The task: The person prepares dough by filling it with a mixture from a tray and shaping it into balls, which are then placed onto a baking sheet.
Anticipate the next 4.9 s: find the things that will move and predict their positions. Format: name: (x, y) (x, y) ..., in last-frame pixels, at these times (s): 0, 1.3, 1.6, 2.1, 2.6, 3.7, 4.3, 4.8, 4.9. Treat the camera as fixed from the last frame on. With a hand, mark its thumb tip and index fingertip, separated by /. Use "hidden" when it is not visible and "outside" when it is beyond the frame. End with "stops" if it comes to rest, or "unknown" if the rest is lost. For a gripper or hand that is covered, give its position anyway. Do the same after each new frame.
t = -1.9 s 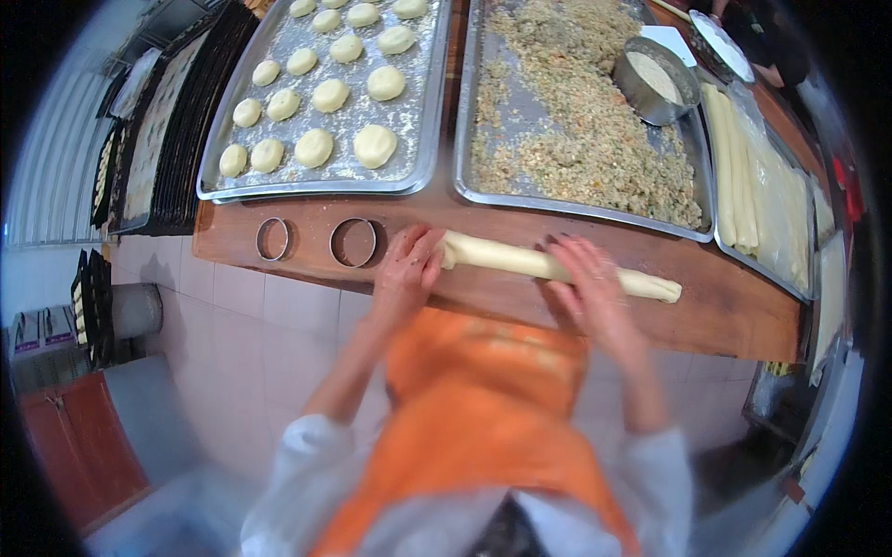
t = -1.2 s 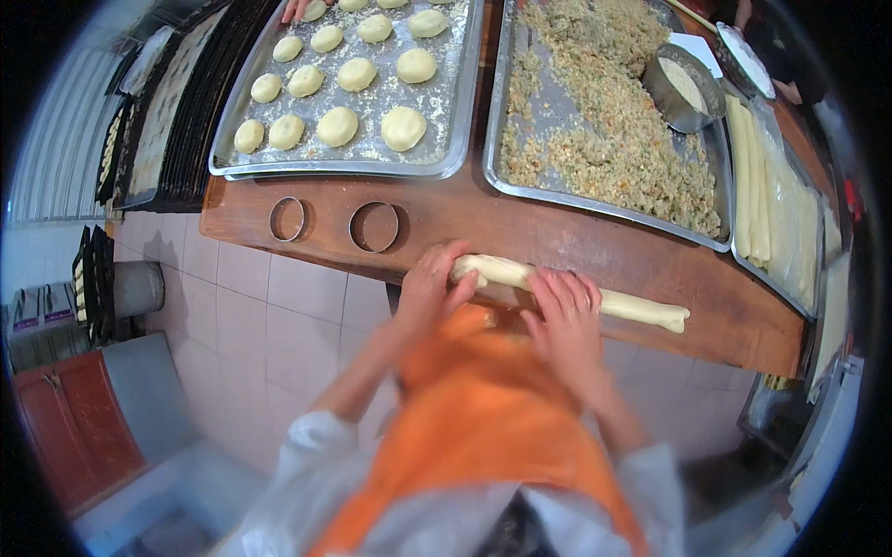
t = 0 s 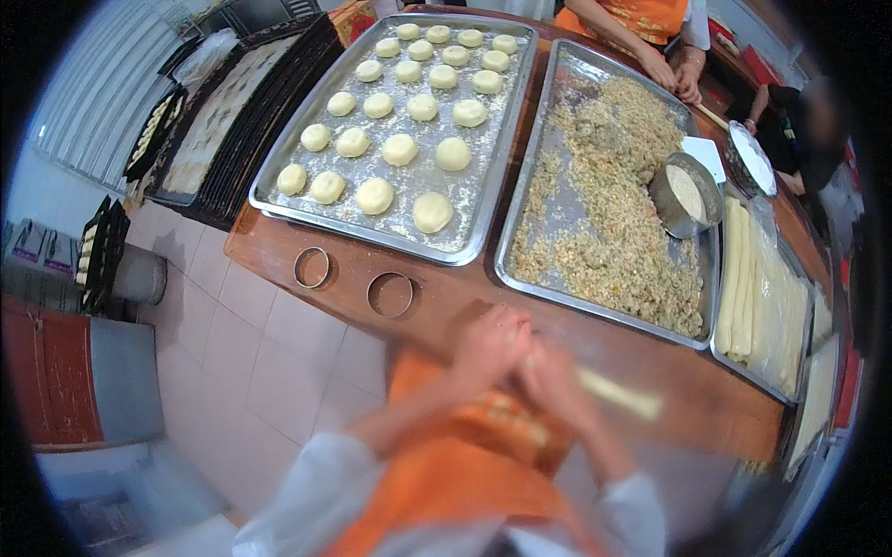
sesame-dusted metal baking tray: hidden outside outside outside outside (598, 188) (412, 131) (415, 140) (415, 140)
left hand: (525, 332)/(526, 321) (487, 347)/(496, 295) (517, 336)/(530, 289) (515, 317)/(528, 273) unknown
right hand: (515, 368)/(516, 354) (724, 439)/(722, 436) (696, 473)/(693, 468) outside outside (683, 375)/(681, 364) (495, 178)/(495, 182) (556, 149)/(551, 137) (543, 140)/(535, 126)

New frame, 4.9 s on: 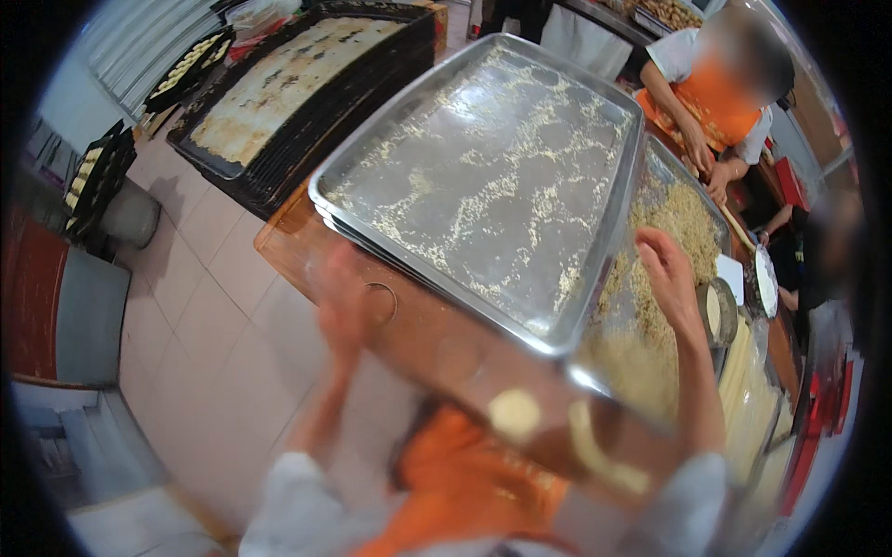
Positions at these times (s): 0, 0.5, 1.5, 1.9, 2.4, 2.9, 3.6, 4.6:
left hand: (358, 284)/(350, 252) (311, 204)/(310, 195) (308, 211)/(312, 208) (316, 209)/(321, 206) (321, 222)/(321, 211) (317, 234)/(314, 225) (317, 243)/(307, 230) (308, 228)/(303, 217)
right hand: (640, 252)/(635, 235) (590, 159)/(584, 154) (565, 333)/(561, 329) (409, 236)/(384, 231) (391, 173)/(370, 160) (447, 108)/(434, 102) (619, 117)/(612, 113) (418, 205)/(407, 194)

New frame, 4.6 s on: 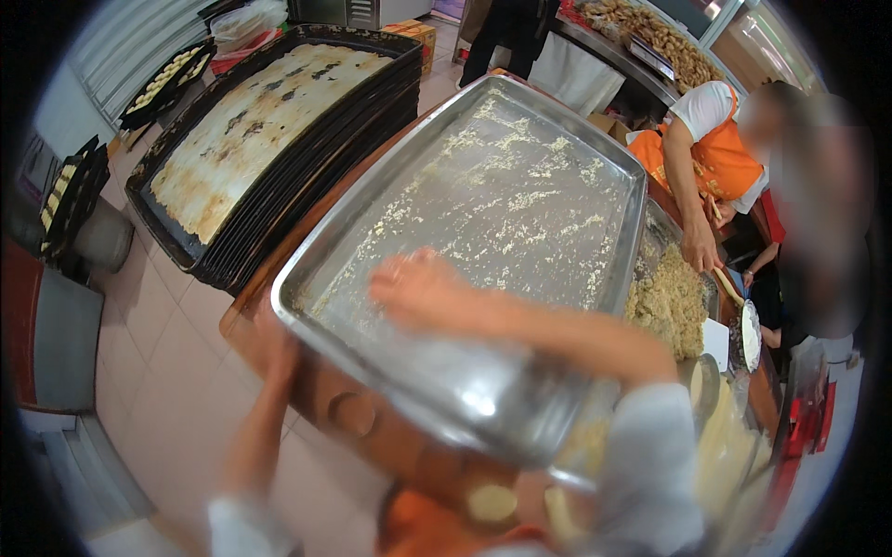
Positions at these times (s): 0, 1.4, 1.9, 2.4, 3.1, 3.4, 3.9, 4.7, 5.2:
left hand: (284, 302)/(279, 287) (280, 296)/(282, 285) (293, 312)/(282, 296) (296, 294)/(286, 283) (299, 291)/(294, 274) (297, 293)/(292, 275) (301, 297)/(294, 277) (302, 299)/(298, 281) (302, 290)/(297, 274)
right hand: (403, 300)/(391, 285) (561, 383)/(552, 371) (685, 377)/(697, 365) (710, 368)/(709, 370) (628, 204)/(627, 203) (615, 222)/(616, 218) (601, 131)/(601, 130) (583, 118)/(577, 121) (436, 243)/(433, 237)

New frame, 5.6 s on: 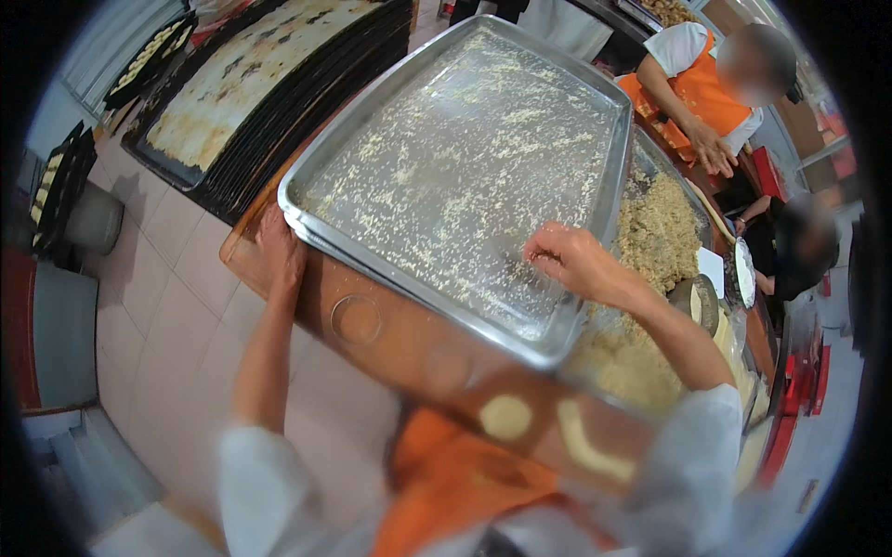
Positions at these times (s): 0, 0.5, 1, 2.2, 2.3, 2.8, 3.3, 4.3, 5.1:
round piece of dough: (505, 416) (505, 416) (505, 416) (505, 416) (505, 416) (505, 416) (512, 416) (557, 356) (616, 359)
left hand: (294, 212)/(290, 198) (279, 226)/(269, 213) (284, 237)/(275, 222) (532, 175)/(506, 157) (530, 168)/(504, 155) (573, 229)/(567, 211) (505, 414)/(514, 396) (562, 351)/(559, 342) (612, 340)/(621, 332)
right hand: (549, 234)/(542, 227) (556, 140)/(548, 133) (577, 53)/(570, 46) (574, 172)/(519, 154) (574, 168)/(518, 147) (596, 157)/(564, 143) (648, 323)/(639, 305) (614, 332)/(614, 321) (632, 319)/(626, 326)

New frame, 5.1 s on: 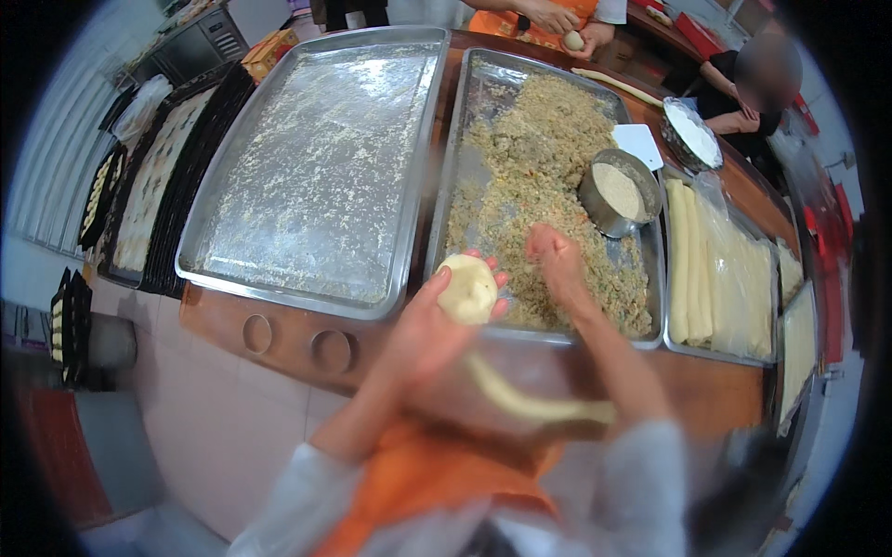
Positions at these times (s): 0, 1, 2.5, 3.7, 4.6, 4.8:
round piece of dough: (466, 288) (470, 287) (508, 264) (518, 275) (521, 333) (529, 315)
left hand: (447, 269)/(478, 257) (455, 265)/(483, 256) (489, 210)/(509, 211) (496, 240)/(523, 241) (534, 317)/(545, 291) (512, 302)/(538, 283)
right hand: (524, 236)/(526, 248) (551, 223)/(544, 242) (513, 287)/(520, 254) (511, 263)/(522, 229) (502, 339)/(498, 272) (507, 324)/(507, 278)

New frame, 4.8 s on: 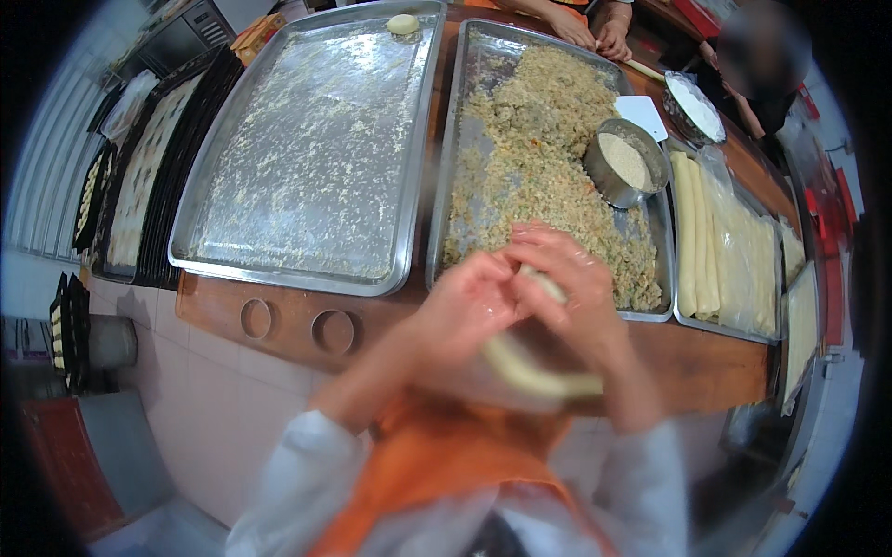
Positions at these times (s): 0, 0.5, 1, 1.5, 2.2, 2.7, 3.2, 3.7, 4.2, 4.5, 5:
round piece of dough: (541, 285) (540, 279) (522, 301) (526, 307) (525, 313) (522, 310) (513, 313) (493, 323) (482, 323) (476, 330) (467, 302)
left hand: (523, 272)/(548, 252) (516, 285)/(530, 259) (502, 297)/(526, 273) (491, 298)/(526, 293) (506, 310)/(527, 294) (504, 302)/(521, 291) (519, 324)/(505, 293) (489, 341)/(481, 305) (477, 332)/(475, 298) (463, 331)/(481, 320) (449, 307)/(460, 276)
right hand: (518, 296)/(517, 247) (527, 269)/(534, 253) (523, 279)/(532, 268) (525, 298)/(535, 273) (522, 300)/(525, 230) (530, 284)/(487, 272) (531, 288)/(481, 276) (512, 279)/(462, 295) (495, 278)/(450, 286) (479, 300)/(445, 285) (500, 320)/(492, 289)

